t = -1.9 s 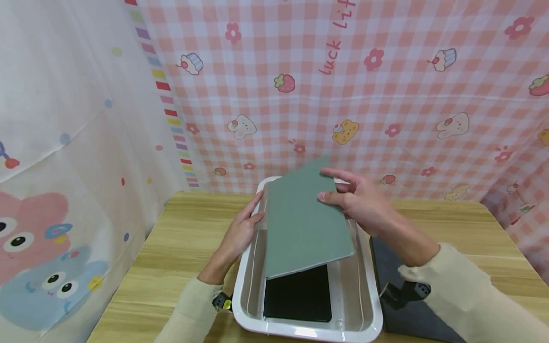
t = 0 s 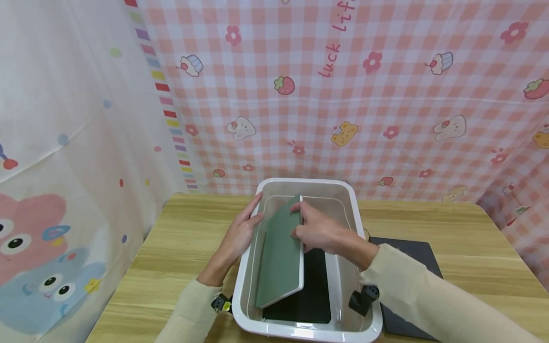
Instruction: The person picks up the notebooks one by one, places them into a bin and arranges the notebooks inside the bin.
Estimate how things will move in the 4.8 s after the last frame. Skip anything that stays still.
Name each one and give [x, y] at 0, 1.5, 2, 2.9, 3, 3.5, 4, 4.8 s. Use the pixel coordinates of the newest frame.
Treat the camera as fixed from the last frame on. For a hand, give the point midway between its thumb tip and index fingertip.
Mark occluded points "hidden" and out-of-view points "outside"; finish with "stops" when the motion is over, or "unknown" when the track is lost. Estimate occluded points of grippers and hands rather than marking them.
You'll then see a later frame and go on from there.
green notebook: [281, 255] [279, 265] [284, 267] [298, 275] stops
right hand: [289, 218] [281, 231] [287, 231] [294, 221] [295, 219] [300, 208] [315, 201] [336, 205]

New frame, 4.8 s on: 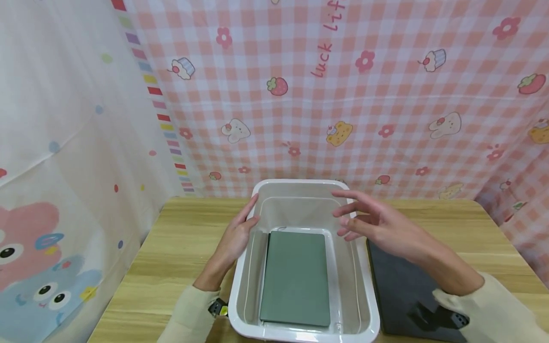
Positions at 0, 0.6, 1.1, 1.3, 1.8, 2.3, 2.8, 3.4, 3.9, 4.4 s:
right hand: [330, 205] [357, 211] [383, 221] [391, 225] [414, 234] [421, 244] [424, 255] stops

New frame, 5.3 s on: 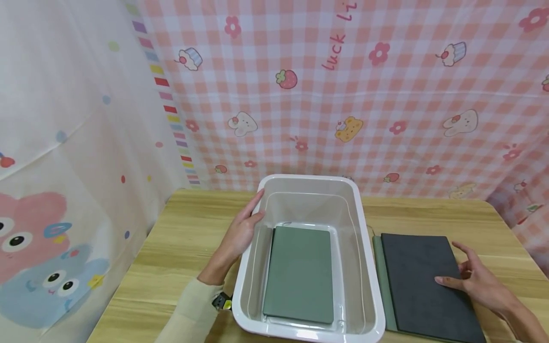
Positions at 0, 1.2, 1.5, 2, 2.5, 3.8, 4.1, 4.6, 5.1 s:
dark gray notebook: [428, 285] [436, 281] [436, 279] [436, 278] [440, 264] [449, 213] [439, 206] [402, 200] [359, 202]
right hand: [437, 253] [432, 250] [433, 247] [434, 240] [441, 225] [454, 170] [444, 163] [405, 157] [361, 160]

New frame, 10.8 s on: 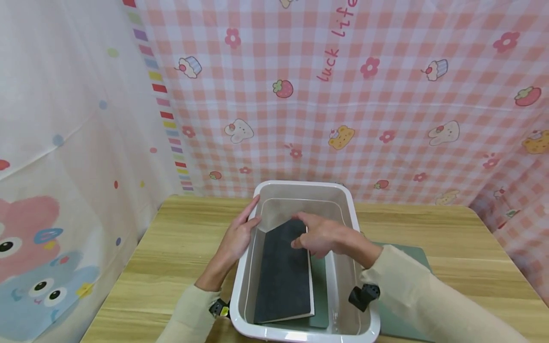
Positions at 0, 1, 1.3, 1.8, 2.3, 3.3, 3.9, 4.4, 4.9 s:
right hand: [288, 228] [299, 220] [306, 218] [326, 219] [353, 227] [414, 252] [419, 258] stops

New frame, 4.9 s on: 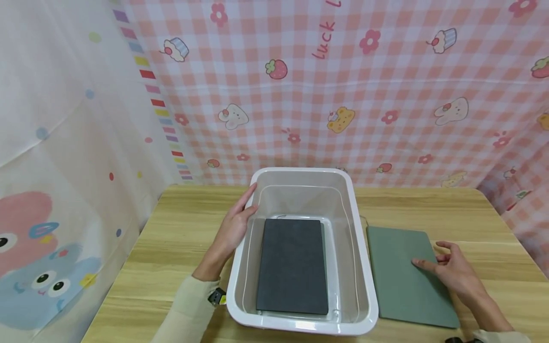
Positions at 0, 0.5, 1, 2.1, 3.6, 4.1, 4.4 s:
green notebook: [409, 275] [409, 275] [408, 276] [407, 275] [410, 271] [422, 255] [426, 239]
right hand: [420, 245] [417, 245] [415, 247] [411, 244] [410, 247] [426, 229] [434, 214]

